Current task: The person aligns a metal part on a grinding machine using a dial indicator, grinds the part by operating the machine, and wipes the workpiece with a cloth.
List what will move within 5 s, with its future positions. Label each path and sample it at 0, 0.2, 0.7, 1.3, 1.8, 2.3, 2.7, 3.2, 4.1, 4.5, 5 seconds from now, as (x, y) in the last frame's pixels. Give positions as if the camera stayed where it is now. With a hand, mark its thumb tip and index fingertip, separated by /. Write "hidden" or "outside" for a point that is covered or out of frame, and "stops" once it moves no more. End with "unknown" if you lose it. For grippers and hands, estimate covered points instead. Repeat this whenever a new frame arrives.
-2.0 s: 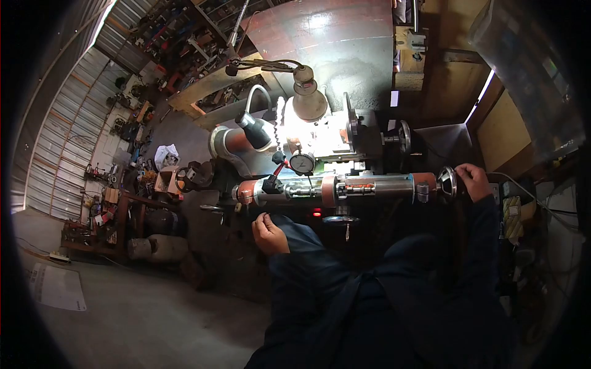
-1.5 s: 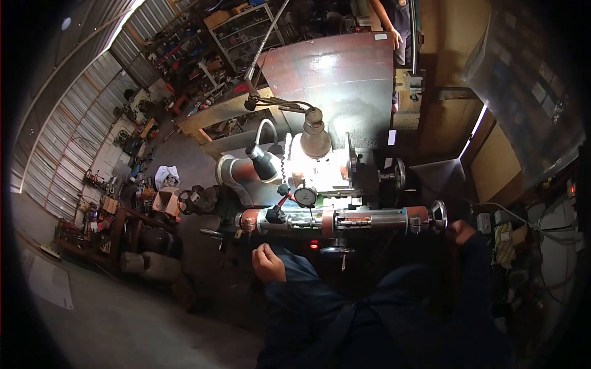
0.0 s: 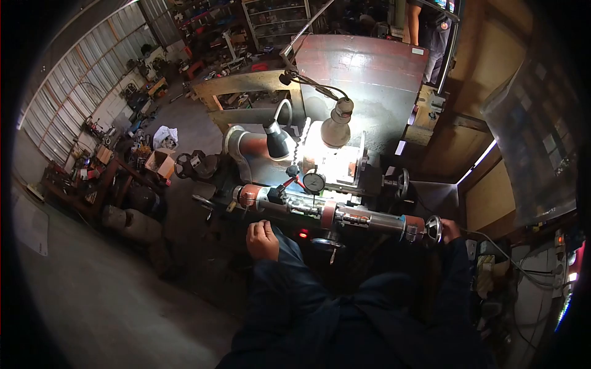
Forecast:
dial indicator on magnetic stand: (306, 184) (306, 184) (306, 184) (306, 184) (301, 184) (300, 186) (450, 268) (482, 299) hidden hidden hidden
chrome spindle handwheel with crank: (433, 230) (433, 230) (433, 229) (433, 230) (433, 230) (433, 230) (433, 230) (433, 230) (433, 230) (436, 215) (434, 201)
steel spindle carriage holding the camshaft: (328, 215) (329, 214) (329, 215) (328, 212) (328, 212) (328, 212) (328, 212) (320, 212) (320, 216) (333, 202) (345, 193)
left hand: (267, 222)/(266, 223) (266, 222)/(264, 223) (297, 216)/(295, 215) (328, 229)/(332, 230) (287, 199)/(274, 184) (292, 193)/(283, 196) (415, 282)/(422, 266) (295, 200)/(286, 196) (254, 187)/(255, 183) (261, 171)/(258, 172) (268, 156)/(259, 153)
right hand: (434, 224)/(431, 225) (431, 236)/(430, 236) (438, 231)/(440, 237) (414, 258)/(422, 243) (389, 264)/(383, 265) (363, 280)/(360, 275) (414, 282)/(431, 265) (467, 299)/(468, 306) (473, 295)/(481, 298) (441, 219)/(448, 209) (435, 188)/(438, 186)

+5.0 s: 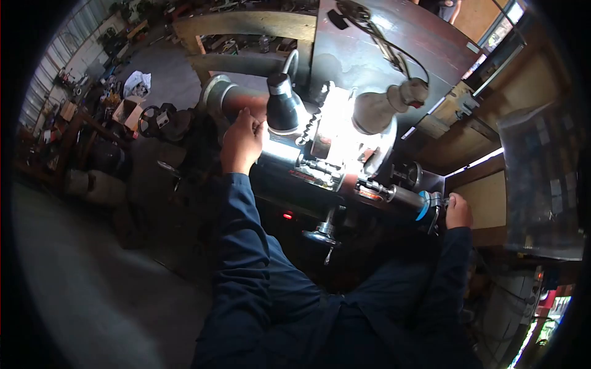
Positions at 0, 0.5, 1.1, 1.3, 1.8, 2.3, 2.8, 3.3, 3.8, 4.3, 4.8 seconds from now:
steel spindle carriage holding the camshaft: (350, 179) (351, 178) (338, 178) (333, 181) (332, 181) (331, 181) (334, 179) (349, 195) (328, 186) stops
left hand: (264, 122)/(252, 117) (262, 121)/(258, 123) (258, 125)/(257, 120) (244, 131)/(242, 125) (238, 133)/(235, 128) (230, 131)/(227, 129) (220, 128)/(217, 127) (374, 157)/(389, 145) (355, 197)/(360, 193) (339, 244)/(324, 222) (340, 244)/(324, 223)
right hand: (451, 198)/(453, 194) (452, 215)/(461, 207) (455, 200)/(458, 194) (454, 197)/(457, 191) (455, 203)/(459, 197) stops

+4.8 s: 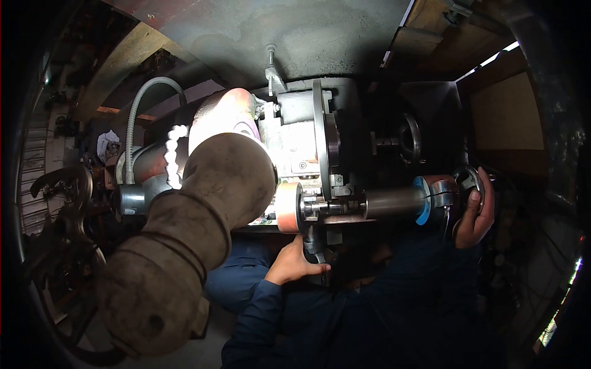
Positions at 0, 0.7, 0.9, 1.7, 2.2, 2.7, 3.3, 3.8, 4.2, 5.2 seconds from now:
chrome spindle handwheel with crank: (470, 188) (470, 185) (471, 184) (463, 247) stops
steel spindle carriage holding the camshaft: (289, 208) (281, 213) (278, 215) (272, 182) (266, 158) (279, 195) (273, 201) (275, 197) (304, 243) (304, 243)
white wiping cloth: hidden hidden hidden hidden hidden hidden hidden hidden (538, 301) (354, 331)
left hand: (327, 268)/(308, 238) (327, 268)/(311, 234) (327, 267)/(312, 233) (162, 238)/(151, 233) (174, 195)/(165, 182) (350, 241)/(344, 225) (322, 220)/(316, 203) (182, 248)/(176, 241) (355, 348)/(353, 346) (335, 348)/(333, 340)
right hand: (478, 191)/(480, 170) (478, 192)/(480, 170) (478, 192)/(479, 171) (455, 248)/(484, 229) (459, 263)/(468, 251) (500, 287)/(498, 285) (486, 312)/(483, 317) (505, 320)/(504, 323) (535, 318)/(539, 317) (385, 327)/(388, 312)

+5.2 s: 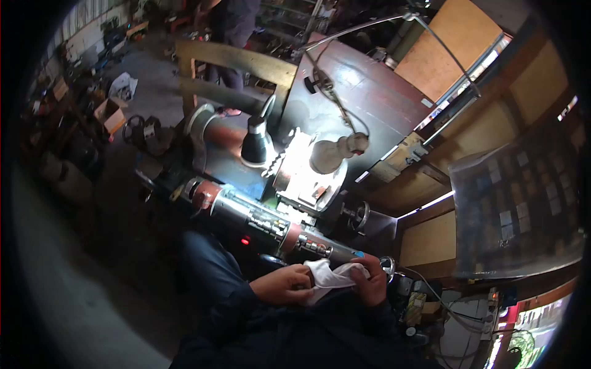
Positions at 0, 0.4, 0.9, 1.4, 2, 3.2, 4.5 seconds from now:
white wiping cloth: (331, 278) (358, 300) (353, 307) (323, 306) (346, 302) (334, 267) (327, 242)
left hand: (312, 295)/(308, 292) (360, 309)/(363, 282) (354, 317)/(355, 287) (330, 310)/(321, 301) (355, 301)/(352, 294) (342, 276)/(337, 271) (327, 248)/(325, 233)
right hand: (353, 272)/(354, 264) (360, 307)/(365, 286) (359, 308)/(361, 293) (300, 192)/(302, 57) (542, 313)/(554, 297) (363, 271)/(365, 263) (342, 254)/(346, 252)

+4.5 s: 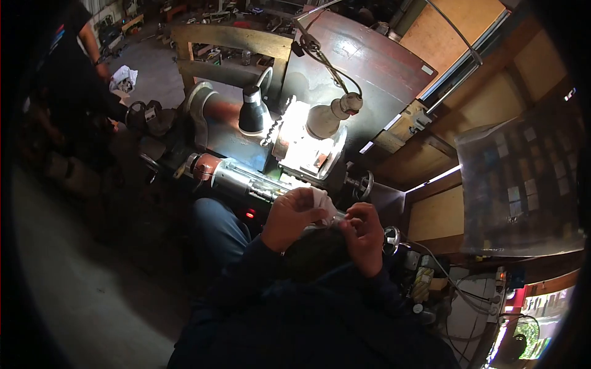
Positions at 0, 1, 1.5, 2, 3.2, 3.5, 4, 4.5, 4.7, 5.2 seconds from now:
white wiping cloth: (325, 206) (359, 240) (318, 148) (318, 167) (322, 167) (322, 167) (323, 167) (320, 171) (323, 170) (317, 173)
large steel master cam disc: (336, 152) (336, 152) (336, 152) (339, 162) (337, 164) (335, 164) (335, 166) (331, 169) (332, 161) (333, 158)
left hand: (325, 212)/(323, 197) (353, 240)/(350, 230) (321, 151)/(323, 152) (323, 176)/(322, 171) (323, 178)/(326, 167) (323, 179)/(327, 170) (322, 180)/(327, 171) (324, 186)/(327, 178) (325, 185)/(328, 178) (321, 191)/(324, 177)
right hand: (340, 218)/(344, 216) (369, 237)/(375, 226) (361, 194)/(364, 186) (348, 149)/(343, 148) (340, 159)/(339, 147) (345, 147)/(329, 150) (344, 147)/(330, 151) (336, 165)/(332, 155) (336, 169)/(336, 151) (392, 86)/(403, 59)

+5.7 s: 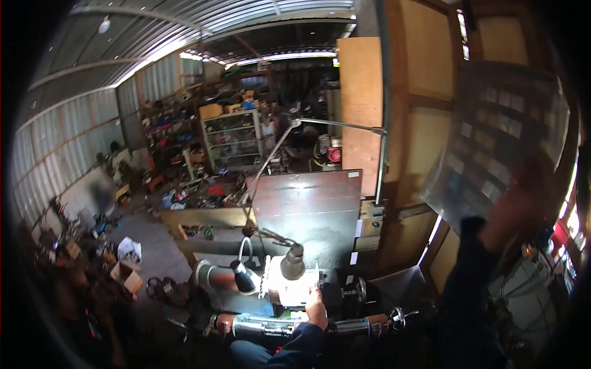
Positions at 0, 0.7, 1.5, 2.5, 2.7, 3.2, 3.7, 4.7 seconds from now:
white wiping cloth: (313, 292) (310, 299) (311, 298) (372, 296) (393, 288) (389, 275) (318, 279) (318, 265)
left hand: (317, 291)/(318, 288) (318, 298)/(319, 294) (315, 297)/(318, 292) (365, 295)/(372, 286) (379, 290)/(386, 282) (323, 291)/(311, 288) (324, 290)/(320, 290) (320, 295)/(314, 295)
right hand: (520, 175)/(521, 156) (324, 270)/(317, 285) (323, 279)/(316, 284) (429, 294)/(436, 268) (406, 291)/(398, 289) (390, 275)/(385, 269) (320, 287)/(310, 286) (317, 263)/(312, 260)

